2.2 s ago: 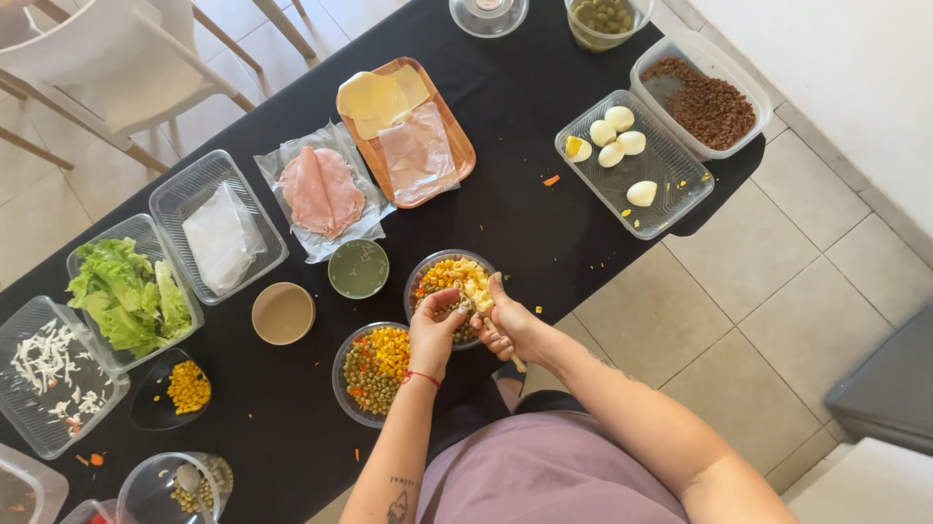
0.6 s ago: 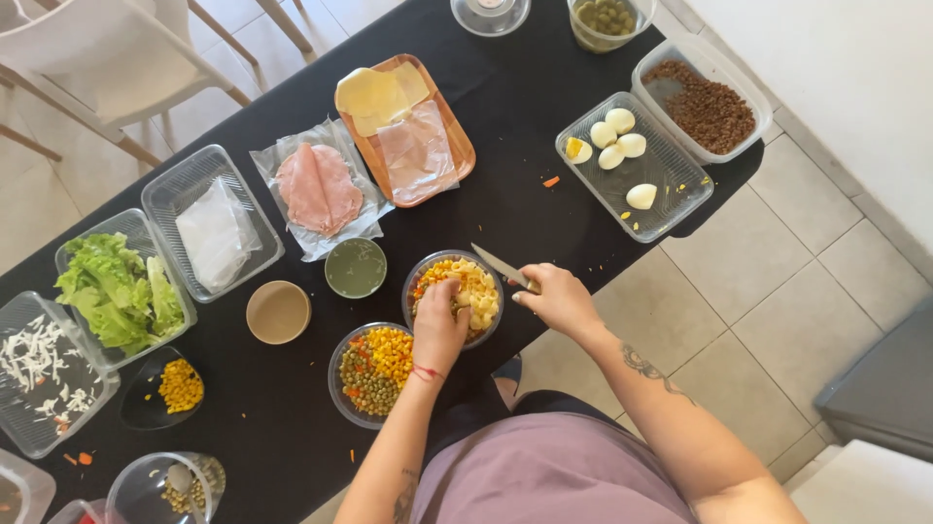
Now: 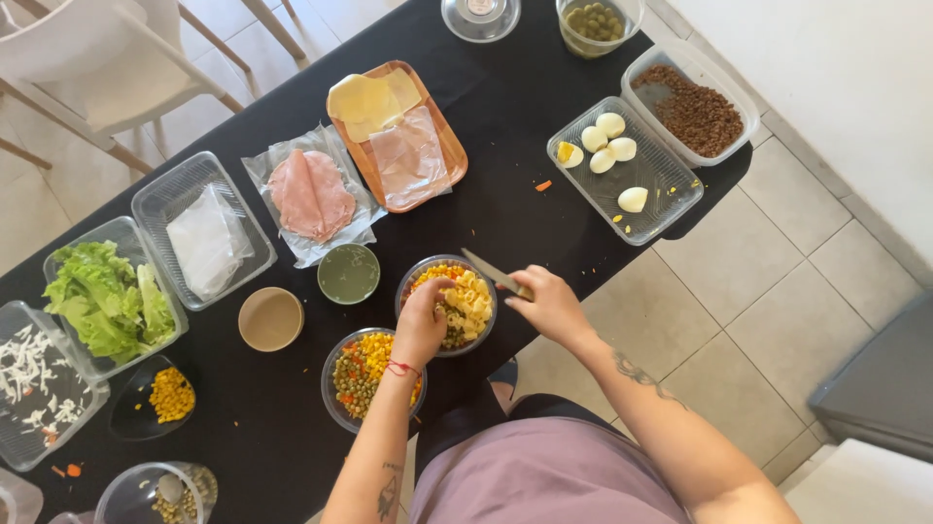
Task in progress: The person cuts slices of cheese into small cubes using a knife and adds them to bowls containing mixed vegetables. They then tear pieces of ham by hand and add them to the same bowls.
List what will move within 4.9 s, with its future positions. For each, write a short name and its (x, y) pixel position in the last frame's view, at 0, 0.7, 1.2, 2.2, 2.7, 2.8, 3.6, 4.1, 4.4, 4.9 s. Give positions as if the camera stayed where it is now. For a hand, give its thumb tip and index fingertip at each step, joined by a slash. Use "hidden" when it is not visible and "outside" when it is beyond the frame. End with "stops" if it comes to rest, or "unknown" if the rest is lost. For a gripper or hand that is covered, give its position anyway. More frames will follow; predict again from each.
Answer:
small knife with cream handle: (509, 284) (488, 288) (477, 271) (422, 145) (413, 127) stops
yellow cheese slice: (363, 102) (363, 102) (363, 102) (363, 102) (368, 91) (364, 87) (363, 127) (386, 127) stops
left hand: (437, 316)/(453, 285) (437, 315)/(444, 289) (434, 322)/(427, 298) (333, 115)/(327, 104) (346, 71)/(344, 65) (350, 78)/(351, 74) (339, 125)/(325, 111) (378, 154)/(375, 149) (368, 133)/(364, 131) (372, 151)/(367, 145)
right hand: (510, 303)/(508, 282) (488, 306)/(484, 285) (497, 291)/(487, 266) (447, 173)/(435, 155) (415, 126)/(403, 102) (392, 118)/(385, 91) (370, 105)/(374, 94) (389, 159)/(399, 142) (398, 150)/(397, 139) (395, 150)/(396, 143)

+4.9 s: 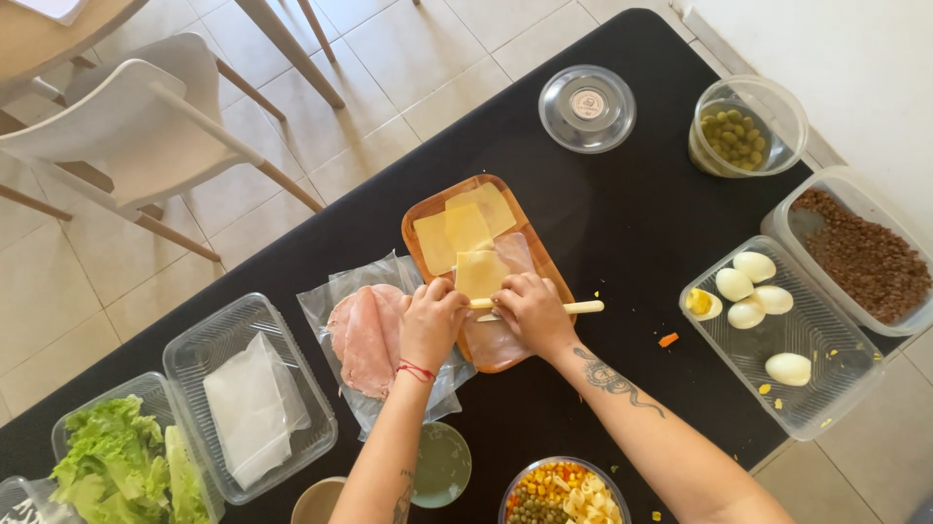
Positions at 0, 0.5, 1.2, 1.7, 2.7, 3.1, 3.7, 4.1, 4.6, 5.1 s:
yellow cheese slice: (481, 278) (481, 278) (481, 263) (471, 263) (488, 300) (499, 300) stops
yellow cheese slice: (446, 237) (446, 237) (446, 237) (446, 237) (446, 237) (452, 241) (474, 248) (484, 249) (483, 275) (481, 271)
left hand: (469, 312)/(464, 306) (471, 301)/(465, 300) (472, 287)/(469, 280) (464, 297)/(470, 272) (437, 288)/(445, 261) (417, 242)/(416, 236) (474, 249)/(479, 233) (467, 263)/(467, 241) (473, 305)/(473, 302) (473, 292)/(466, 291)
right hand: (496, 308)/(498, 301) (495, 305)/(497, 295) (490, 286)/(489, 274) (485, 267)/(483, 259) (496, 304)/(492, 298) (490, 287)/(487, 256) (474, 263)/(493, 212) (492, 265)/(496, 238) (504, 292)/(507, 289) (499, 288)/(499, 281)

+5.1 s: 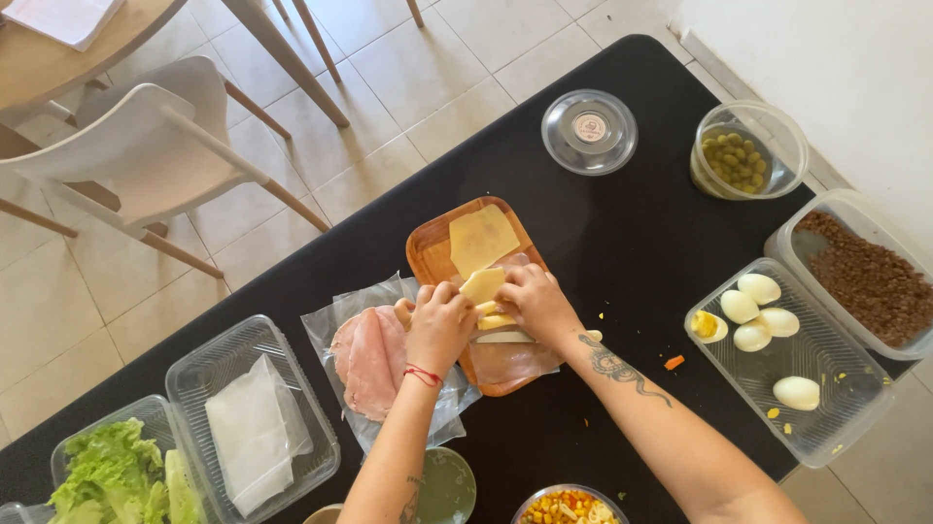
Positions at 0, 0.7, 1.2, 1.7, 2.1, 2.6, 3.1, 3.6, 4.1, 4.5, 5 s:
yellow cheese slice: (483, 290) (479, 281) (478, 265) (493, 303) stops
yellow cheese slice: (483, 237) (483, 237) (483, 237) (483, 237) (483, 237) (491, 221) (501, 294) outside outside outside hidden
left hand: (474, 311)/(467, 311) (468, 283)/(463, 288) (466, 274)/(462, 264) (475, 313)/(478, 306) (463, 284)/(472, 276) (478, 238)/(479, 227) (480, 297)/(463, 268) (525, 424)/(522, 411) outside outside outside
right hand: (500, 307)/(500, 300) (489, 293)/(486, 280) (495, 268)/(489, 255) (509, 308)/(504, 295) (518, 259)/(518, 255) (490, 245)/(489, 225) (505, 286)/(504, 261) (568, 421)/(565, 414) outside outside outside

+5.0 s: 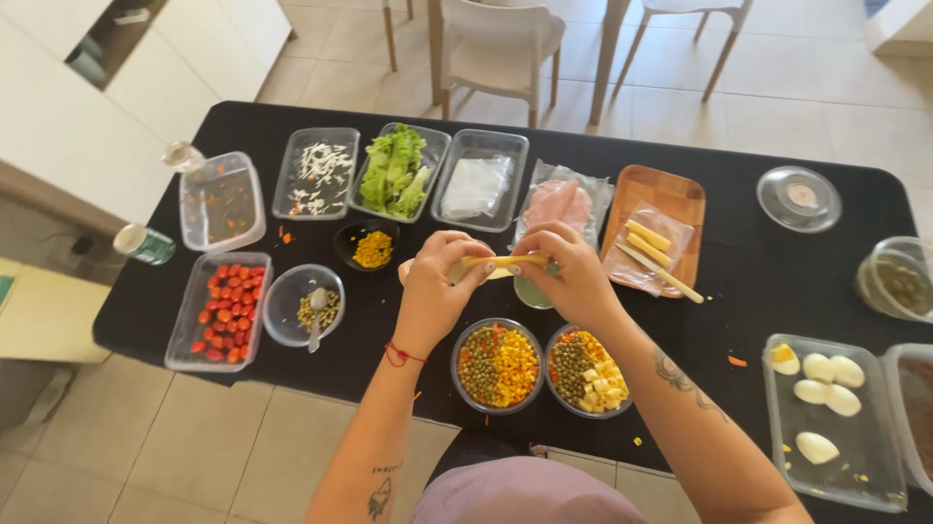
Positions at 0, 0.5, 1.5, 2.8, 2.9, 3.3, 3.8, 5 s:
small knife with cream handle: (659, 271) (659, 271) (659, 271) (649, 275) (645, 276) (682, 269) (600, 293) (535, 398)
yellow cheese slice: (649, 250) (649, 250) (649, 250) (658, 245) (665, 222) (610, 191) (541, 298) (477, 381)
yellow cheese slice: (649, 234) (649, 234) (649, 234) (661, 246) (668, 223) (613, 192) (549, 298) (482, 387)
yellow cheese slice: (503, 262) (466, 277) (608, 306) (664, 237) (668, 215) (612, 176) (538, 290) (477, 368)
left hand: (491, 267)/(492, 254) (459, 288)/(456, 272) (601, 320)/(612, 300) (653, 243)/(670, 230) (661, 221)/(675, 205) (617, 178)/(627, 167) (557, 306)/(548, 275) (479, 356)/(491, 355)
right hand: (512, 268)/(515, 253) (484, 285)/(475, 271) (606, 314)/(613, 290) (663, 274)/(666, 271) (661, 278)/(664, 273) (700, 280)/(701, 266) (544, 301)/(579, 309) (485, 373)/(503, 398)

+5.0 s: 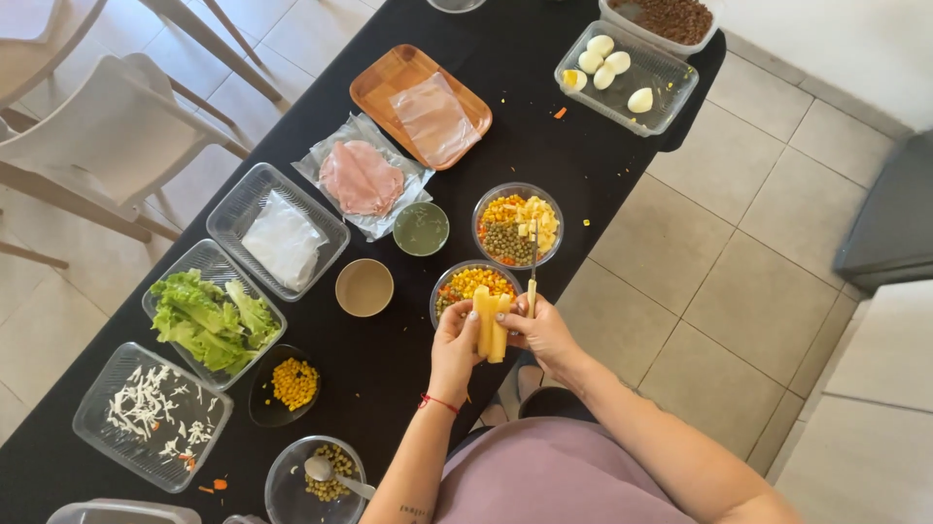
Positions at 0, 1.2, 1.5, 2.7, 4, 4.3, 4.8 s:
small knife with cream handle: (532, 281) (527, 281) (525, 280) (512, 299) (505, 305) stops
yellow cheese slice: (493, 326) (491, 325) (485, 325) (494, 304) (485, 321) (488, 314) (487, 322)
yellow cheese slice: (500, 325) (496, 322) (489, 322) (498, 303) (488, 319) (492, 312) (492, 322)
left hand: (473, 313)/(475, 302) (481, 306)/(493, 312) (480, 305)/(481, 304) (493, 291)/(488, 295) (495, 290)/(486, 303) (491, 287)/(484, 301) (486, 290)/(482, 306)
right hand: (493, 314)/(521, 309) (490, 324)/(521, 305) (515, 285)/(523, 301) (500, 282)/(511, 326) (496, 300)/(488, 313) (506, 291)/(510, 326) (494, 299)/(486, 315)

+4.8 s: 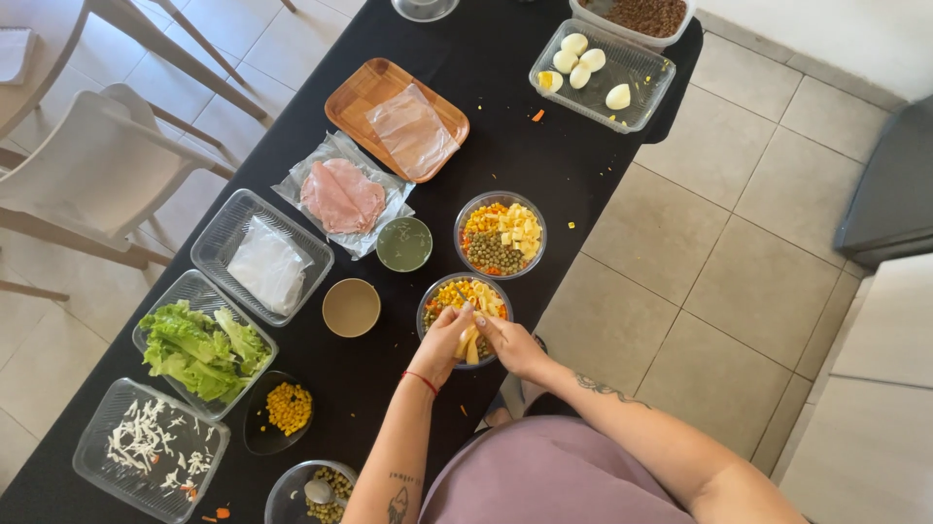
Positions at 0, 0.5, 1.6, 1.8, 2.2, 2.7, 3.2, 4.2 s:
right hand: (476, 315)/(471, 330) (479, 311)/(488, 338) (469, 324)/(487, 337) (471, 314)/(485, 341) (472, 319)/(492, 343) (465, 316)/(488, 331) (472, 321)/(482, 335) (468, 319)/(471, 331)

